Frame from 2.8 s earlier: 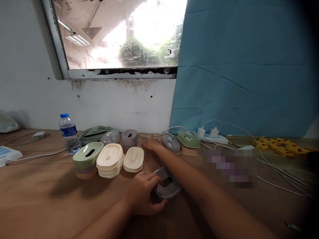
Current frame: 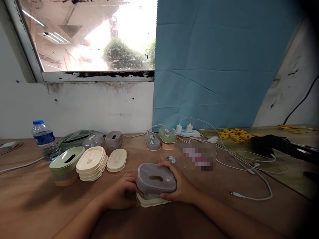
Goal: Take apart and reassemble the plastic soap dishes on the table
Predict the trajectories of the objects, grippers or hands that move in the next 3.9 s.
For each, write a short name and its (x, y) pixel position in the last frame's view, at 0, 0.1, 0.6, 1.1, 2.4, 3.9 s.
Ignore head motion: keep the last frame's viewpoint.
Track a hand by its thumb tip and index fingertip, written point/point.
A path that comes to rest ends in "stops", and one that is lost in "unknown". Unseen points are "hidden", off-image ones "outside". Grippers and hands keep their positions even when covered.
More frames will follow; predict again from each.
grey slotted soap dish body: (156, 179) (155, 180) (152, 188) (152, 186) (151, 185) (149, 184)
clear soap dish lid with sticker: (172, 161) (172, 161) (172, 161) (172, 161) (170, 157) (149, 178)
left hand: (141, 208)/(144, 198) (139, 204)/(139, 195) (141, 211)/(145, 180) (138, 204)/(147, 187) (140, 202)/(140, 172) (138, 198)/(143, 171)
right hand: (162, 196)/(160, 167) (160, 198)/(159, 169) (164, 212)/(154, 177) (163, 206)/(153, 176) (170, 164)/(172, 151) (164, 204)/(151, 170)

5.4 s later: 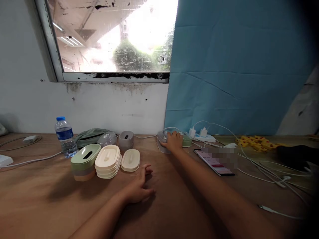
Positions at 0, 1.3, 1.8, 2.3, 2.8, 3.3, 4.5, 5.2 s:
grey slotted soap dish body: (126, 137) (126, 137) (126, 137) (126, 137) (125, 137) hidden (185, 165) (165, 182)
cream soap dish base: (131, 160) (131, 160) (131, 160) (132, 159) (134, 162) (133, 163) (166, 180) (164, 198)
left hand: (153, 193)/(151, 166) (154, 193)/(152, 169) (145, 178)/(150, 172) (138, 169)/(140, 165) (139, 172)/(141, 168) (140, 172)/(141, 169) (152, 190)/(151, 187) (153, 188)/(152, 166)
right hand: (161, 141)/(169, 134) (166, 156)/(166, 155) (159, 162)/(157, 161) (142, 153)/(140, 150) (127, 143)/(127, 139) unknown

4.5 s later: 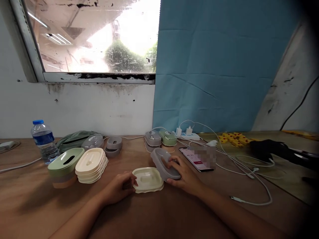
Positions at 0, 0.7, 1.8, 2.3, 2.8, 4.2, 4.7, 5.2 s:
grey slotted soap dish body: (165, 164) (147, 182) (148, 184) (153, 182) (151, 183) (144, 186) stops
cream soap dish base: (148, 180) (144, 198) (145, 200) (148, 200) (147, 201) stops
clear soap dish lid with sticker: (93, 141) (93, 141) (93, 141) hidden hidden (145, 179) stops
left hand: (133, 191)/(132, 188) (133, 189)/(134, 167) (116, 142)/(112, 134) unknown
right hand: (167, 180)/(167, 170) (160, 202)/(152, 184) (159, 208)/(150, 171) (162, 209)/(152, 172) (161, 209)/(153, 169) (157, 198)/(152, 176) (158, 201)/(150, 178) (158, 201)/(150, 177)

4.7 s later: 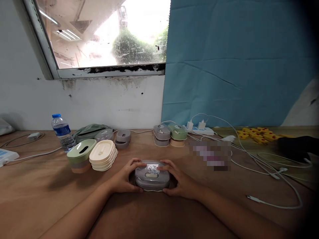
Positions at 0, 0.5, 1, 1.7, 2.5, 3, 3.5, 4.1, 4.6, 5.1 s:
grey slotted soap dish body: (152, 177) (153, 177) (153, 176) (152, 174) (146, 140) stops
clear soap dish lid with sticker: (152, 171) (153, 171) (153, 170) (152, 168) (146, 136) stops
left hand: (141, 194)/(147, 166) (141, 193)/(147, 166) (141, 191)/(147, 164) (142, 187)/(146, 160) (156, 148)/(142, 138) (161, 144)/(142, 135) (162, 144)/(144, 135) (157, 146)/(144, 136) (156, 147)/(144, 135) (136, 140)/(132, 133)
right hand: (165, 192)/(158, 170) (166, 192)/(158, 169) (168, 194)/(159, 169) (166, 190)/(163, 156) (168, 164)/(173, 148) (175, 138)/(188, 131) (173, 139)/(185, 131) (165, 149)/(163, 146) (161, 150)/(158, 144) (162, 152)/(159, 147)

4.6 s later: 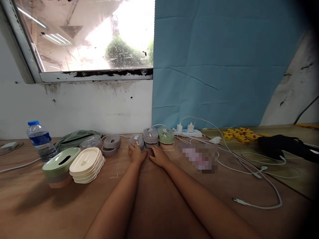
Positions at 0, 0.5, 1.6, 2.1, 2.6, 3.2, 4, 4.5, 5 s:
grey slotted soap dish body: (112, 141) (111, 142) (146, 173) (154, 179) (153, 174) (158, 171) (146, 194) stops
cream soap dish base: (85, 161) (85, 161) (85, 161) (89, 157) (88, 157) (147, 194) (147, 210) stops
clear soap dish lid with sticker: (91, 142) (91, 142) (91, 142) (91, 142) (91, 142) (91, 142) (91, 142) (101, 148) (113, 155)
left hand: (146, 152)/(134, 140) (125, 146)/(120, 139) (137, 188)/(141, 178) (97, 167)/(98, 163) (93, 165)/(90, 164) (131, 215)/(135, 199) (133, 221)/(138, 189) (106, 145)/(102, 139) unknown
right hand: (151, 155)/(148, 149) (152, 157)/(148, 152) (159, 183)/(153, 169) (164, 191)/(155, 179) (160, 187)/(158, 178) (162, 187)/(161, 175) (159, 221)/(146, 182) (160, 217)/(147, 179) (161, 220)/(148, 178)

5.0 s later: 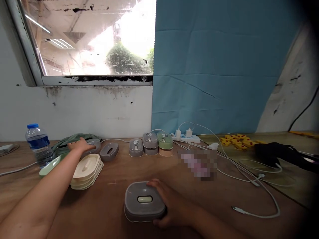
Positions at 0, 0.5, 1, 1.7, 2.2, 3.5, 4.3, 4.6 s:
grey slotted soap dish body: (145, 201) (142, 196) (142, 198) (142, 198) (137, 195) (134, 143) stops
cream soap dish base: (144, 220) (141, 213) (141, 217) (140, 217) (132, 214) hidden hidden hidden
clear soap dish lid with sticker: (111, 160) (128, 170) (142, 190) (143, 190) (138, 185) (134, 139) stops
right hand: (160, 230)/(147, 185) (153, 221)/(153, 171) (153, 213)/(147, 182) (159, 222)/(148, 186) (153, 198)/(144, 184) (134, 151)/(129, 143) (145, 199)/(139, 198) (152, 198)/(147, 199)

